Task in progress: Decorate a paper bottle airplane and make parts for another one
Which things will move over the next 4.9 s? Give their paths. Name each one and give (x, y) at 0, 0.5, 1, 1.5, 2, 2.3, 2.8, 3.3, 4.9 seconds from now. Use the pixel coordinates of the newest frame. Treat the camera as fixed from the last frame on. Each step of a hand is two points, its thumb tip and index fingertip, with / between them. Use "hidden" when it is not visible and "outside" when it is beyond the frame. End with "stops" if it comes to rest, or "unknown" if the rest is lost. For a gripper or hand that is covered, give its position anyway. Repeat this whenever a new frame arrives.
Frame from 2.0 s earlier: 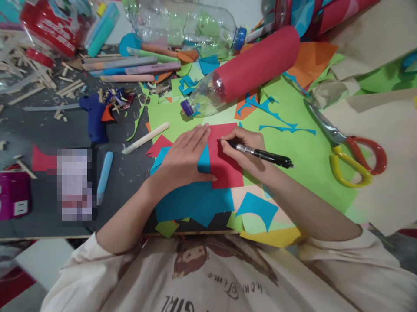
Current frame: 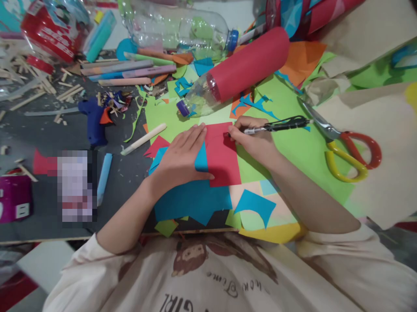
red paper strip: (222, 154) (222, 155) (222, 155) (221, 155) (221, 154) (221, 154) (221, 154) (223, 155) (207, 145)
black marker pen: (272, 127) (281, 122) (277, 123) (279, 122) (277, 115) (279, 115) (293, 124) (266, 134) (243, 157)
left hand: (214, 178)/(207, 130) (214, 178)/(207, 130) (214, 178)/(206, 130) (213, 177)/(207, 130) (212, 176)/(205, 130) (213, 177)/(206, 130) (214, 177)/(205, 129) (218, 176)/(208, 127) (212, 148)/(227, 148)
right hand: (224, 127)/(237, 139) (231, 128)/(244, 137) (230, 130)/(243, 138) (231, 128)/(242, 139) (235, 133)/(248, 140) (236, 132)/(246, 138) (242, 109)/(236, 122) (232, 127)/(232, 111) (328, 161)/(332, 137)

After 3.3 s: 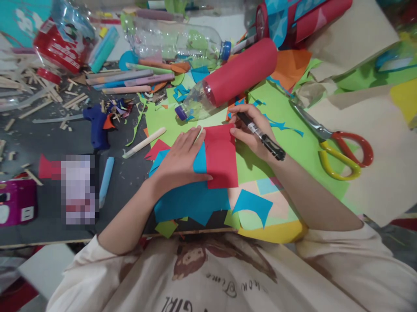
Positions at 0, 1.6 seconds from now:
red paper strip: (221, 157) (204, 147)
black marker pen: (260, 135) (238, 157)
left hand: (216, 177)/(205, 130) (209, 150)/(224, 150)
right hand: (228, 130)/(228, 114) (324, 160)/(326, 137)

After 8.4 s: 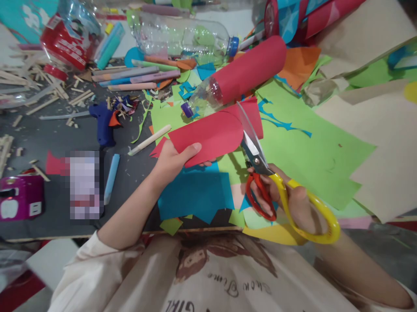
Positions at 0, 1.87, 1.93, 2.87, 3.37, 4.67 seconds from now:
red paper strip: (210, 137) (205, 145) (205, 145) (203, 145) (204, 145) (214, 163)
black marker pen: (248, 161) (248, 161) (248, 161) (248, 161) (248, 161) (278, 126)
red and yellow handled scissors: (266, 173) hidden hidden hidden (280, 178) (305, 139)
left hand: (202, 144)/(200, 138) (202, 142)/(194, 136) (202, 142)/(194, 136) (198, 140)/(192, 129) (199, 140)/(195, 130) (213, 148)/(208, 139)

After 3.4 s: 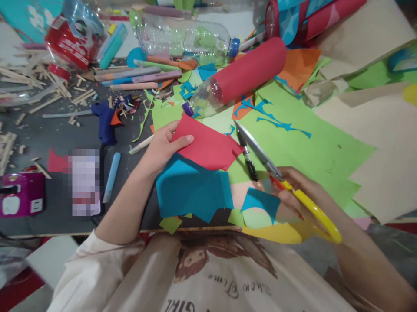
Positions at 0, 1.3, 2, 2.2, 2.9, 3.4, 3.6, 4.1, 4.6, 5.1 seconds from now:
red paper strip: (204, 145) (214, 162) (211, 162) (211, 162) (212, 162) (213, 163) (212, 164) (218, 159) (221, 131) (217, 136)
black marker pen: (247, 156) (278, 127) (280, 132) stops
red and yellow handled scissors: (279, 178) (305, 139) stops
left hand: (199, 139)/(195, 130) (213, 147)/(208, 138) (212, 144)/(210, 139) (212, 144)/(210, 139) (213, 145)/(210, 140) (211, 145)/(211, 140) (208, 147)/(212, 143) (199, 137)/(203, 134) (205, 145)/(200, 137) (208, 152)/(213, 140)
right hand: (271, 191)/(264, 177) (265, 133)/(262, 122) (226, 141)/(225, 141) (227, 141)/(225, 142) (228, 142)/(224, 145) (228, 143)/(220, 142) (224, 147)/(219, 144) (228, 141)/(227, 143) (230, 135)/(235, 148) (229, 143)/(237, 142)

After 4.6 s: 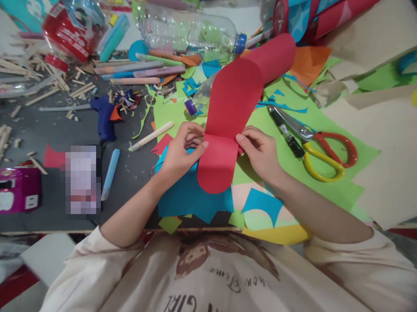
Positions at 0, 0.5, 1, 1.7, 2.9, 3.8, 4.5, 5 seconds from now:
red paper strip: (225, 130) (220, 135) (222, 141) (219, 138) (217, 151) (220, 150) (221, 134) (220, 135)
left hand: (207, 144)/(202, 136) (210, 151)/(215, 139) (221, 157)/(221, 142) (214, 150)/(219, 140) (213, 149)/(217, 150) (214, 147)/(214, 145) (211, 146)/(215, 145) (209, 146)/(204, 115)
right hand: (234, 134)/(239, 148) (233, 143)/(241, 142) (222, 157)/(220, 145) (223, 153)/(221, 140) (231, 146)/(227, 150) (240, 146)/(235, 142) (228, 150)/(235, 115) (228, 147)/(231, 120)

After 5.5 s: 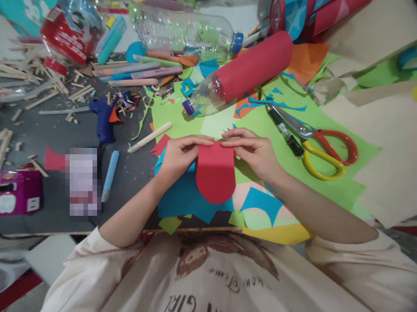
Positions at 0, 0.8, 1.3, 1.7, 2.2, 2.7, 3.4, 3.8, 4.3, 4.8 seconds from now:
red paper strip: (216, 170) (223, 131) (221, 138) (215, 140) (211, 140) (211, 139) (215, 133) (217, 135) stops
red and yellow handled scissors: (311, 138) (311, 138) (311, 138) (311, 138) (312, 139) (308, 136) (304, 163) (295, 163) (286, 162) (287, 163)
left hand: (204, 145)/(214, 146) (207, 145)/(205, 138) (213, 157)/(220, 148) (210, 153)/(219, 139) (206, 151)/(214, 136) (206, 151)/(214, 134) (206, 153)/(216, 137) (214, 156)/(218, 139) stops
right hand: (229, 146)/(219, 147) (229, 138)/(231, 146) (229, 140)/(230, 141) (241, 129)/(240, 126) (320, 148)/(315, 136) (313, 150)/(304, 131) (300, 177)/(294, 158) (286, 177)/(281, 160) (279, 179)/(276, 160) (281, 181)/(276, 163)

